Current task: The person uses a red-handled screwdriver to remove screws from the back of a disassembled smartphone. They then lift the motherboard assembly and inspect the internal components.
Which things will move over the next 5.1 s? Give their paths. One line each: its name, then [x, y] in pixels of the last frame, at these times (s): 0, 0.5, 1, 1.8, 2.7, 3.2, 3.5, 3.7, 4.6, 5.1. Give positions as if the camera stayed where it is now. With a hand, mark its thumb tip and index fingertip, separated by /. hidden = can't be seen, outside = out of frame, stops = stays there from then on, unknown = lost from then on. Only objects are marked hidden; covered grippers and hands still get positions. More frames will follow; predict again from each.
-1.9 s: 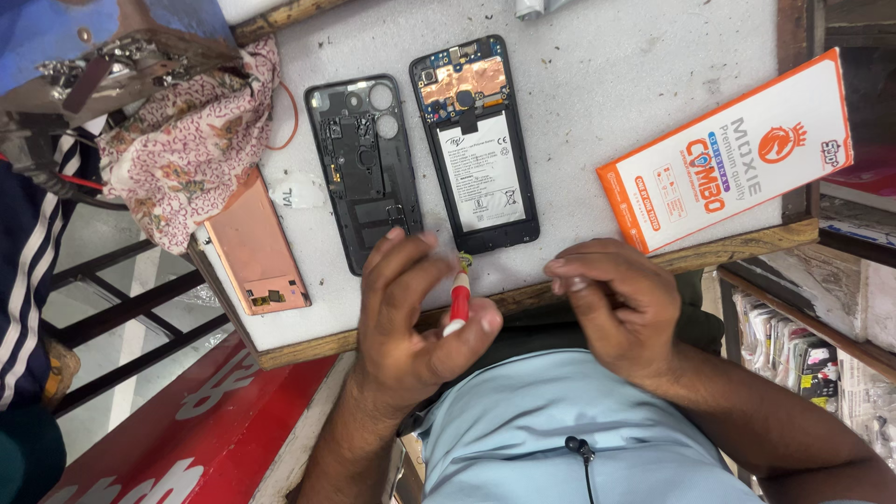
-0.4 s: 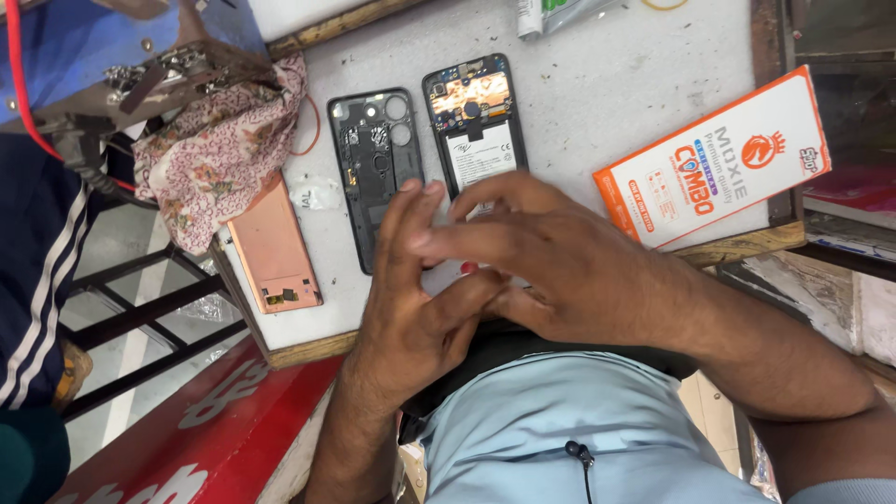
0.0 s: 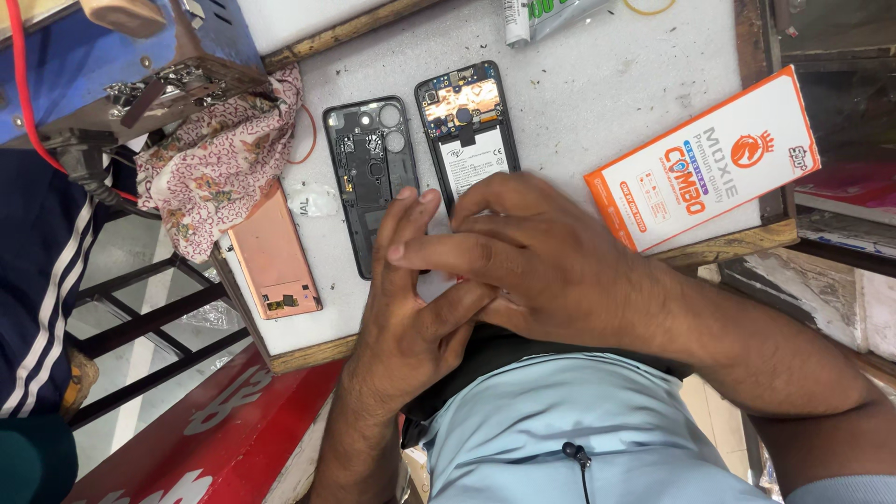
red-handled screwdriver: [440, 278] [414, 285] hidden hidden [444, 272] [456, 280] [471, 288] [475, 288] [509, 242] [475, 210]
left hand: [488, 293]/[490, 271] [485, 290]/[490, 265] [445, 281]/[435, 263] [435, 284]/[352, 245] [478, 258]/[427, 236] [486, 277]/[432, 245] [500, 285]/[453, 268] [497, 279]/[457, 279] [537, 241]/[502, 219] [510, 210]/[440, 158]
right hand: [466, 309]/[409, 253] [467, 308]/[415, 252] [483, 293]/[474, 246] [510, 293]/[507, 277] [496, 227]/[498, 215] [505, 256]/[512, 248] [505, 260]/[512, 246] [509, 267]/[510, 225] [591, 279]/[585, 270] [564, 247]/[563, 228]

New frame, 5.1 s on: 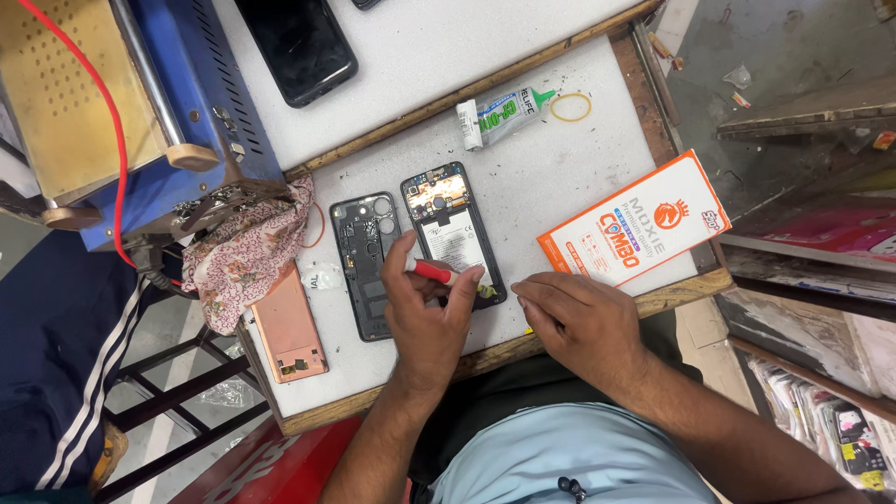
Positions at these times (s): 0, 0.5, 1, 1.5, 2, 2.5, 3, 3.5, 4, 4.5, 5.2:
red-handled screwdriver: [447, 276] [452, 277] [509, 312] [509, 297] [506, 301] [502, 305] [508, 312] [505, 301] [350, 330] [353, 330] [460, 310]
left hand: [477, 274]/[415, 237] [486, 274]/[425, 244] [511, 325]/[531, 325] [504, 315]/[499, 300] [518, 307]/[527, 286] [515, 319]/[539, 300] [517, 326]/[537, 306] [513, 333]/[528, 305] [374, 317]/[335, 305] [371, 322]/[313, 314] [479, 314]/[423, 277]
right hand: [524, 302]/[520, 286] [526, 298]/[521, 284] [528, 303]/[526, 285] [527, 298]/[525, 283] [527, 301]/[527, 284] [527, 323]/[525, 306] [527, 322]/[522, 298] [533, 327]/[521, 305] [531, 322]/[514, 309] [524, 319]/[513, 308] [523, 319]/[522, 303]

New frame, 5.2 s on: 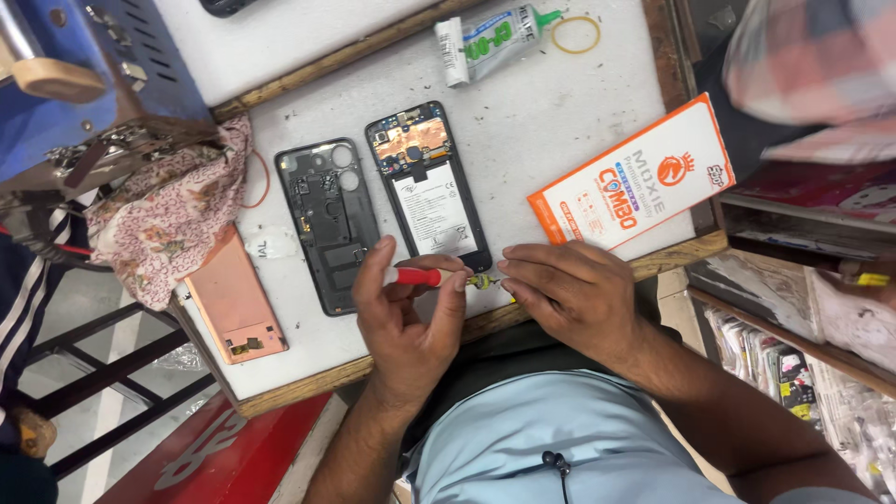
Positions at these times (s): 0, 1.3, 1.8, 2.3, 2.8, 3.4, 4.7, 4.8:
red-handled screwdriver: [437, 277] [450, 290] [462, 285] [468, 287] [494, 291] [495, 296] hidden hidden
left hand: [458, 280]/[392, 240] [476, 286]/[421, 278] [485, 281]/[445, 274] [492, 282]/[460, 284] [509, 308]/[534, 295] [499, 314]/[528, 295] [514, 303]/[521, 290] [511, 306]/[524, 295]
right hand: [507, 283]/[506, 266] [506, 287]/[511, 246] [508, 276]/[507, 247] [509, 275]/[506, 247] [513, 279]/[508, 248] [520, 281]/[508, 246] [507, 288]/[511, 257] [526, 303]/[495, 268]

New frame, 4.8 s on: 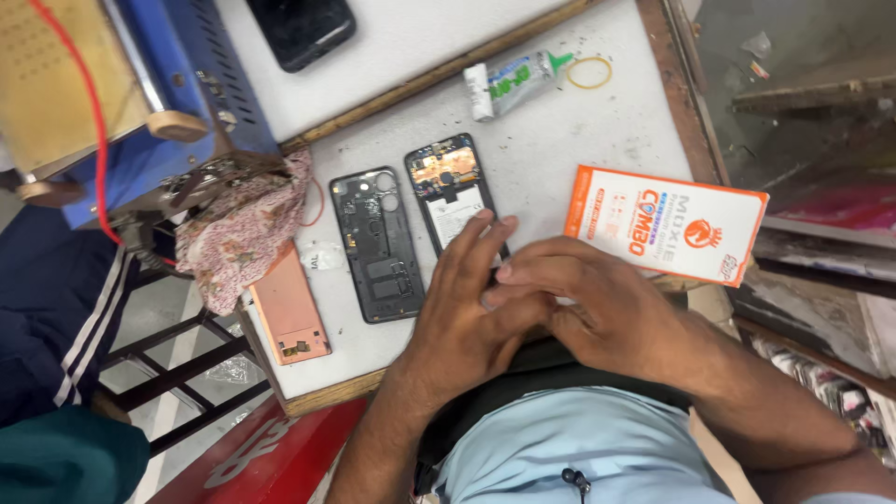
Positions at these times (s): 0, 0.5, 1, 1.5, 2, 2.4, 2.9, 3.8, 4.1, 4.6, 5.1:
red-handled screwdriver: hidden hidden [510, 281] [468, 289] [430, 296] [417, 314] [438, 331] [474, 288] [482, 289] hidden hidden
left hand: [535, 316]/[546, 304] [536, 308]/[545, 297] [541, 314]/[544, 291] [529, 308]/[543, 283] [448, 304]/[386, 262] [436, 319]/[371, 282] [465, 336]/[399, 311] [487, 296]/[477, 288] [490, 303]/[502, 281] [493, 295]/[493, 284] [482, 299]/[501, 276]
right hand: [550, 313]/[520, 277] [546, 307]/[510, 266] [522, 304]/[510, 255] [526, 299]/[518, 261] [516, 320]/[513, 290] [509, 319]/[510, 308] [507, 328]/[513, 317] [545, 282]/[534, 257] [543, 281]/[531, 261] [542, 279]/[531, 265] [537, 285]/[526, 269]

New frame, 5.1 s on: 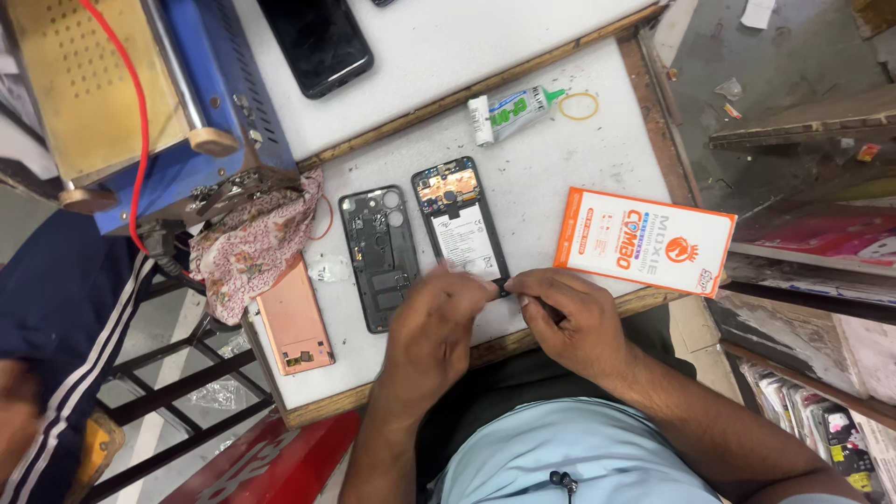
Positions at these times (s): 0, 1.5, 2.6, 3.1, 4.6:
red-handled screwdriver: hidden [372, 317] [366, 326] [440, 310] [445, 320]
left hand: [475, 309]/[492, 285] [390, 311]/[368, 306] [387, 324]/[320, 313] [466, 312]/[395, 283] [472, 310]/[426, 309]
right hand: [525, 298]/[515, 283] [516, 301]/[506, 284] [512, 306]/[506, 291] [505, 319]/[504, 308] [517, 299]/[504, 278]

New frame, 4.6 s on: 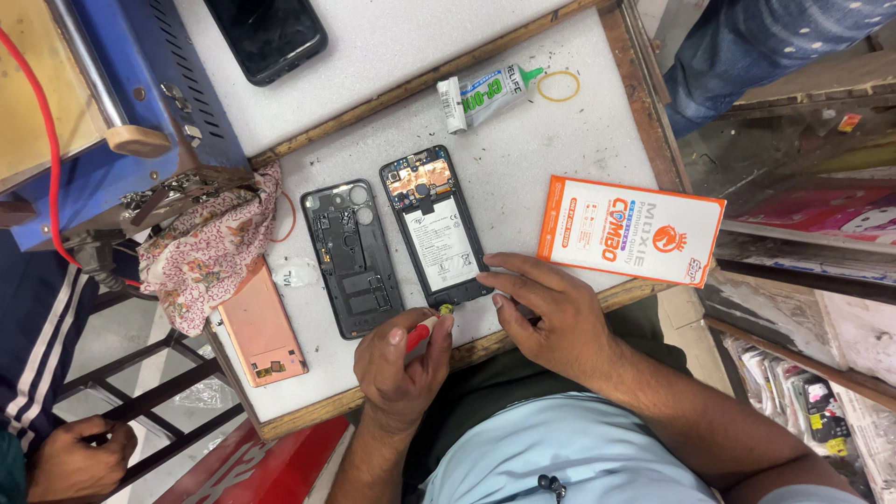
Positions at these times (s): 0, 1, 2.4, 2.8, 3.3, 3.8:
red-handled screwdriver: [421, 330] hidden [446, 334] [322, 322] [331, 316] [410, 311]
left hand: [451, 314]/[398, 323] [455, 335]/[459, 323] [471, 339]/[475, 331] [344, 312]/[276, 313] [354, 308]/[282, 302] [431, 314]/[361, 282]
right hand: [499, 299]/[484, 277] [499, 305]/[481, 285] [500, 305]/[486, 284] [496, 303]/[487, 288] [497, 301]/[485, 286] [483, 323]/[482, 306]

